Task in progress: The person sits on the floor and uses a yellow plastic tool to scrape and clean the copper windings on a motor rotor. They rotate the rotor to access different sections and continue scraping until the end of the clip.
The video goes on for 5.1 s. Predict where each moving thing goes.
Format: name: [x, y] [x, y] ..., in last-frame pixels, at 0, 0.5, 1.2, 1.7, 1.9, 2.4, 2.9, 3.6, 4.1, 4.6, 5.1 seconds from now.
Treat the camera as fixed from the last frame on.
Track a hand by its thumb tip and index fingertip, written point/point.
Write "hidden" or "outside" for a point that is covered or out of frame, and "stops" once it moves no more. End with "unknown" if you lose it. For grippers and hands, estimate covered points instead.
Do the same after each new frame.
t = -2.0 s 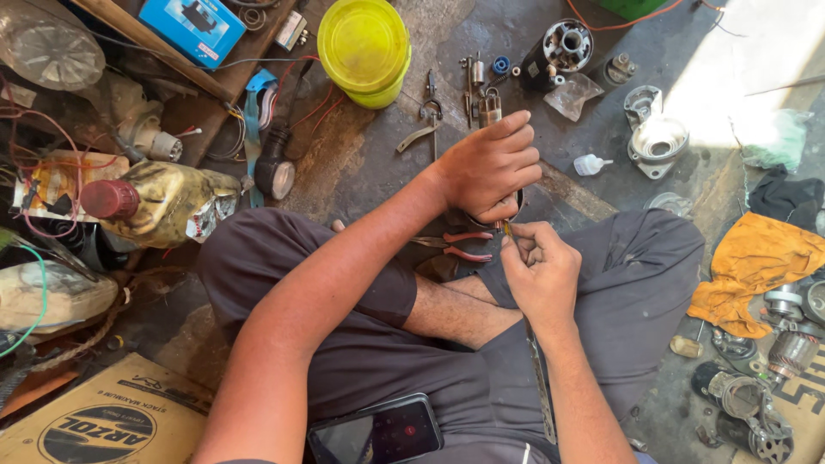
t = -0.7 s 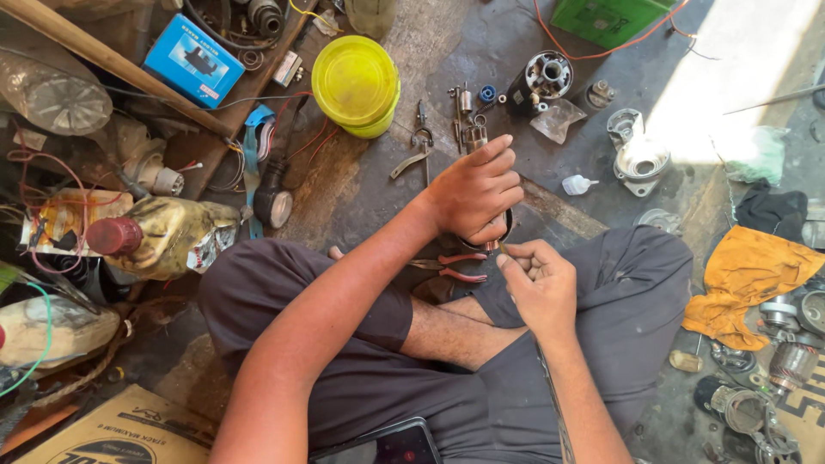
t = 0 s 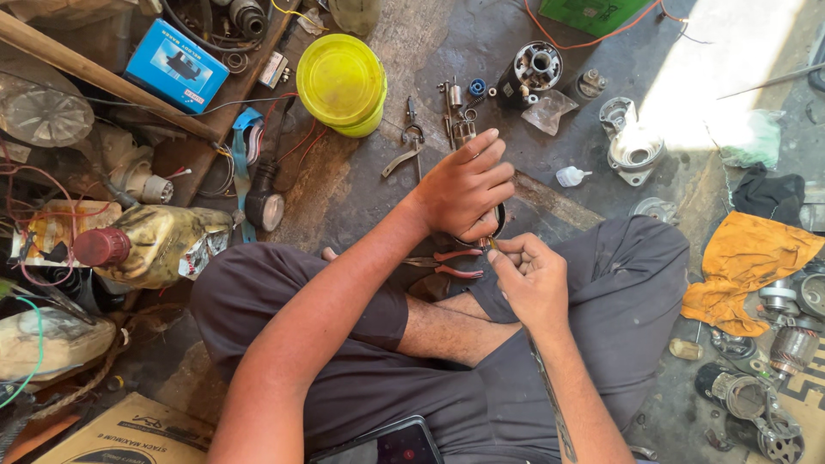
motor rotor with copper windings: [480, 209] [476, 191] [473, 191] [467, 182] [471, 185] [471, 185] [473, 187] [474, 187] [475, 187] [480, 184] [475, 191]
long scraper blade with yellow tip: [534, 351] [528, 347] [517, 347] [535, 344] [534, 343] [532, 343] [533, 345] [530, 347] [529, 345] [550, 366] [535, 349]
left hand: [496, 218]/[499, 187] [493, 193]/[478, 175] [499, 199]/[484, 184] [491, 196]/[478, 187] [497, 196]/[483, 181] [496, 197]/[482, 180] [499, 198]/[484, 183] [502, 201]/[486, 185] [502, 200]/[486, 182] [497, 203]/[484, 188] [504, 206]/[490, 191]
right hand: [492, 254]/[494, 252] [491, 252]/[494, 252] [489, 255]/[491, 258] [500, 262]/[501, 258] [497, 252]/[500, 242] [493, 248]/[496, 243] [490, 249]/[495, 246] [493, 250]/[498, 250] [493, 249]/[498, 249] [504, 283]/[505, 280] [498, 253]/[501, 250]

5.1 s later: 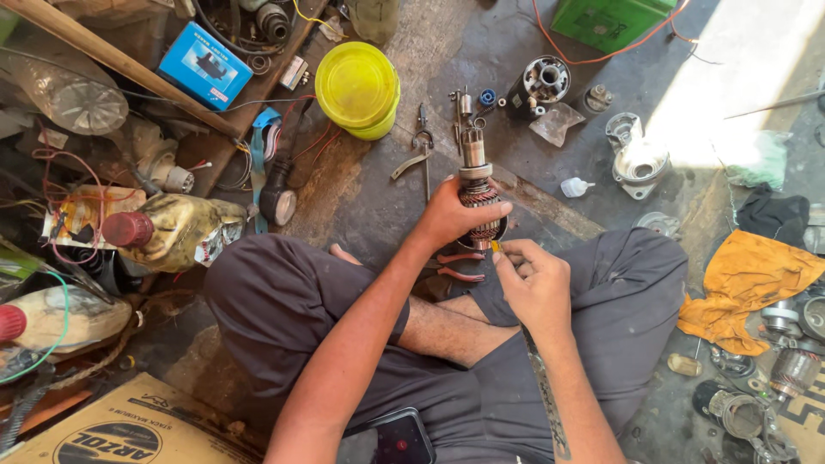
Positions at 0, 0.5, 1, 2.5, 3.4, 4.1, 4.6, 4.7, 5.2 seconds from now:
long scraper blade with yellow tip: [532, 349] [533, 346] [532, 367] [527, 351] [529, 348] [532, 351] [536, 344] stops
left hand: [506, 209]/[494, 194] [504, 202]/[478, 176] [497, 200]/[484, 183] [499, 210]/[492, 191] [505, 209]/[480, 185] [501, 206]/[473, 179] stops
right hand: [499, 254]/[502, 251] [498, 252]/[502, 250] [505, 282]/[505, 274] [498, 259]/[503, 255] [497, 256]/[499, 250] [493, 255]/[496, 253] [510, 257]/[511, 251] [506, 254]/[508, 249] [497, 251]/[500, 248]

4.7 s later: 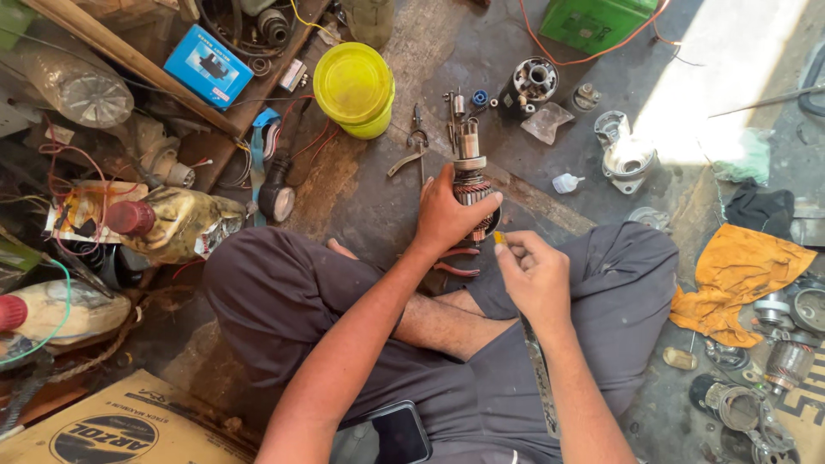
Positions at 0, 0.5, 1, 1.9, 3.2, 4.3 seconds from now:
long scraper blade with yellow tip: [530, 334] [527, 331] [522, 330] [545, 327] [517, 344] [525, 340]
left hand: [497, 198]/[469, 178] [499, 197]/[467, 180] [497, 197]/[470, 177] [493, 189]/[472, 168] [495, 200]/[480, 177] [498, 206]/[489, 189]
right hand: [501, 247]/[502, 243] [492, 245]/[495, 242] [491, 247]/[495, 243] [529, 250]/[536, 244] [503, 265]/[508, 266] [488, 249]/[497, 253]

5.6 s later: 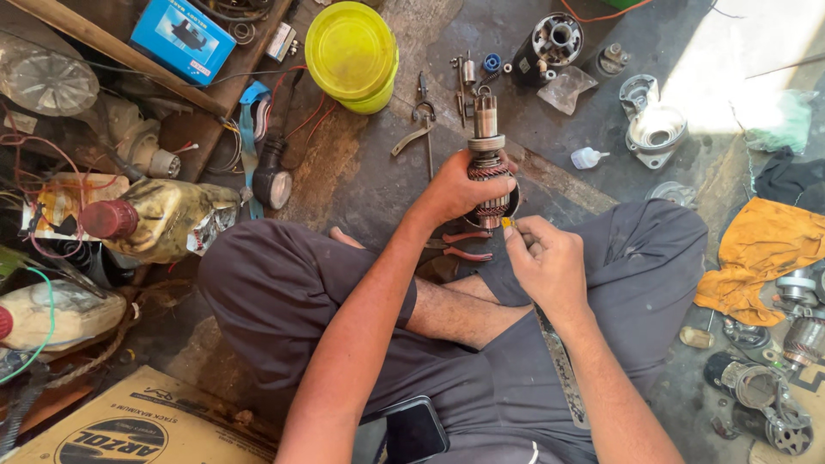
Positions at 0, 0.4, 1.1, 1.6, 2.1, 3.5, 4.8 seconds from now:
long scraper blade with yellow tip: [545, 324] [547, 324] [550, 326] [548, 331] [548, 333] [530, 334] [541, 337]

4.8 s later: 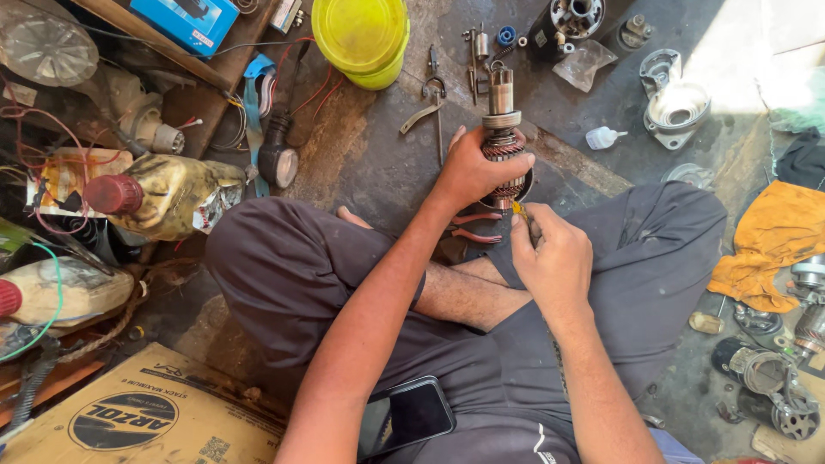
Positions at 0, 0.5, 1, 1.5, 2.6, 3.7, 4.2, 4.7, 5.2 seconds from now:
long scraper blade with yellow tip: [549, 317] [541, 316] [554, 326] [549, 312] [575, 315] [553, 294] [546, 323] [544, 318] [541, 316]
right hand: [519, 217]/[524, 213] [514, 221]/[521, 223] [528, 233]/[531, 227] [518, 215]/[522, 209] [565, 234]/[566, 223] [567, 209]/[567, 206] [519, 237]/[523, 214] [516, 230]/[521, 208] [516, 229]/[519, 210]

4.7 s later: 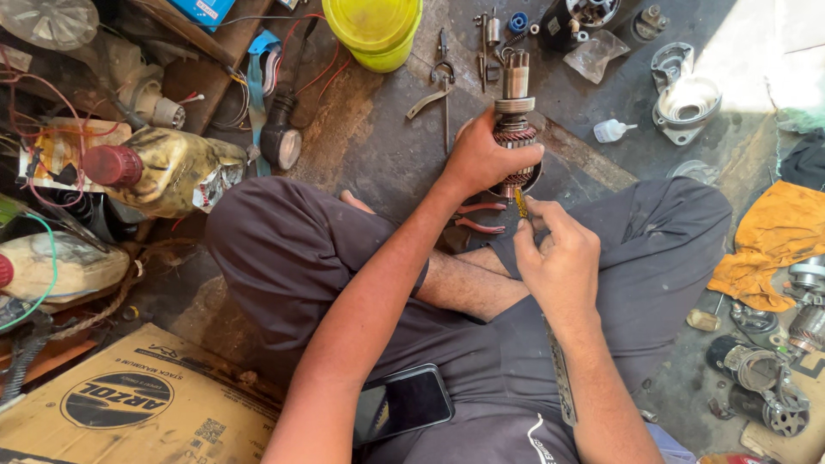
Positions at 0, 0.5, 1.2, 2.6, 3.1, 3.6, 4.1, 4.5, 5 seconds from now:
long scraper blade with yellow tip: [548, 312] [546, 310] [546, 310] [526, 322] [560, 320] [550, 313] stops
right hand: [524, 221]/[529, 199] [524, 220]/[527, 201] [524, 223]/[526, 203] [514, 239]/[517, 220] [538, 230]/[545, 215] [524, 220]/[530, 207] stops

